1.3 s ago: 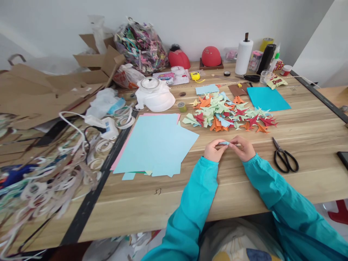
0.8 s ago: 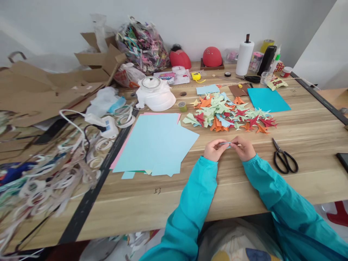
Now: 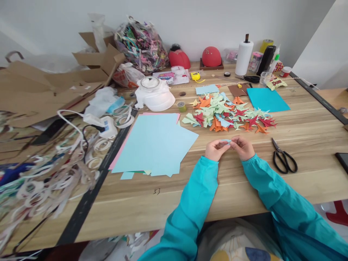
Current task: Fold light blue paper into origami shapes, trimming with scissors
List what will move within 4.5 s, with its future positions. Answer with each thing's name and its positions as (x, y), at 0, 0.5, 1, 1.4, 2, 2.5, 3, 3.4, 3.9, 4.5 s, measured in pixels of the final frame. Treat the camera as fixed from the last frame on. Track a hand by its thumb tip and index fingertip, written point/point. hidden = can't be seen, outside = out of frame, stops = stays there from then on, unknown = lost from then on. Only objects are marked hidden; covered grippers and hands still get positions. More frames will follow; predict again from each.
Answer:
left hand: (232, 146)/(229, 143) (231, 148)/(229, 145) (231, 147)/(226, 150) (226, 142)/(224, 144) (228, 142)/(225, 143) (232, 146)/(227, 143) (230, 144)/(228, 142) (230, 144)/(226, 144) (227, 141)/(225, 144) (232, 144)/(230, 146)

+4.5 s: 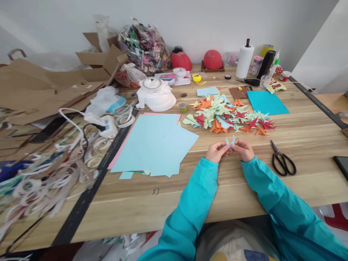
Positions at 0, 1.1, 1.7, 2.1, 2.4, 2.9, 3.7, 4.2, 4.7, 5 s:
small light blue origami paper: (230, 144) (233, 145) (234, 145) (234, 143) (235, 142) (236, 141) (228, 144) (225, 143) stops
left hand: (232, 146)/(230, 147) (234, 149)/(230, 155) (229, 144)/(228, 151) (223, 139)/(225, 149) (232, 148)/(228, 141) (229, 144)/(231, 142) (232, 146)/(229, 141) (228, 144)/(224, 140) (228, 143)/(224, 139) (226, 142)/(222, 139)
right hand: (232, 145)/(233, 147) (234, 142)/(238, 156) (238, 139)/(240, 152) (241, 137)/(241, 151) (241, 137)/(241, 151) (242, 135)/(242, 149) (232, 143)/(235, 157) (232, 145)/(233, 138) (233, 144)/(234, 143) (229, 146)/(231, 145)

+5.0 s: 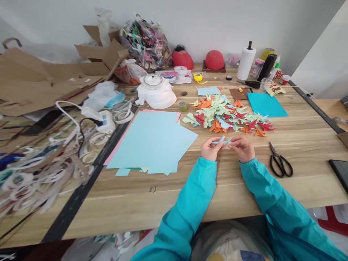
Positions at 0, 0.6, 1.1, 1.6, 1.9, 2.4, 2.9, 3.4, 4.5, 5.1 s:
left hand: (225, 142)/(221, 139) (228, 144)/(225, 141) (228, 145)/(225, 142) (229, 145)/(225, 142) (228, 144)/(224, 141) (230, 145)/(226, 141) (227, 147)/(226, 146) (226, 148)/(228, 147) (227, 146)/(225, 144) (228, 147)/(225, 145)
right hand: (229, 146)/(231, 146) (236, 140)/(235, 141) (230, 146)/(230, 145) (230, 147)/(231, 145) (229, 148)/(230, 145) (232, 144)/(232, 145) (233, 143)/(234, 146) (233, 143)/(236, 140) (230, 146)/(229, 143) (231, 145)/(230, 145)

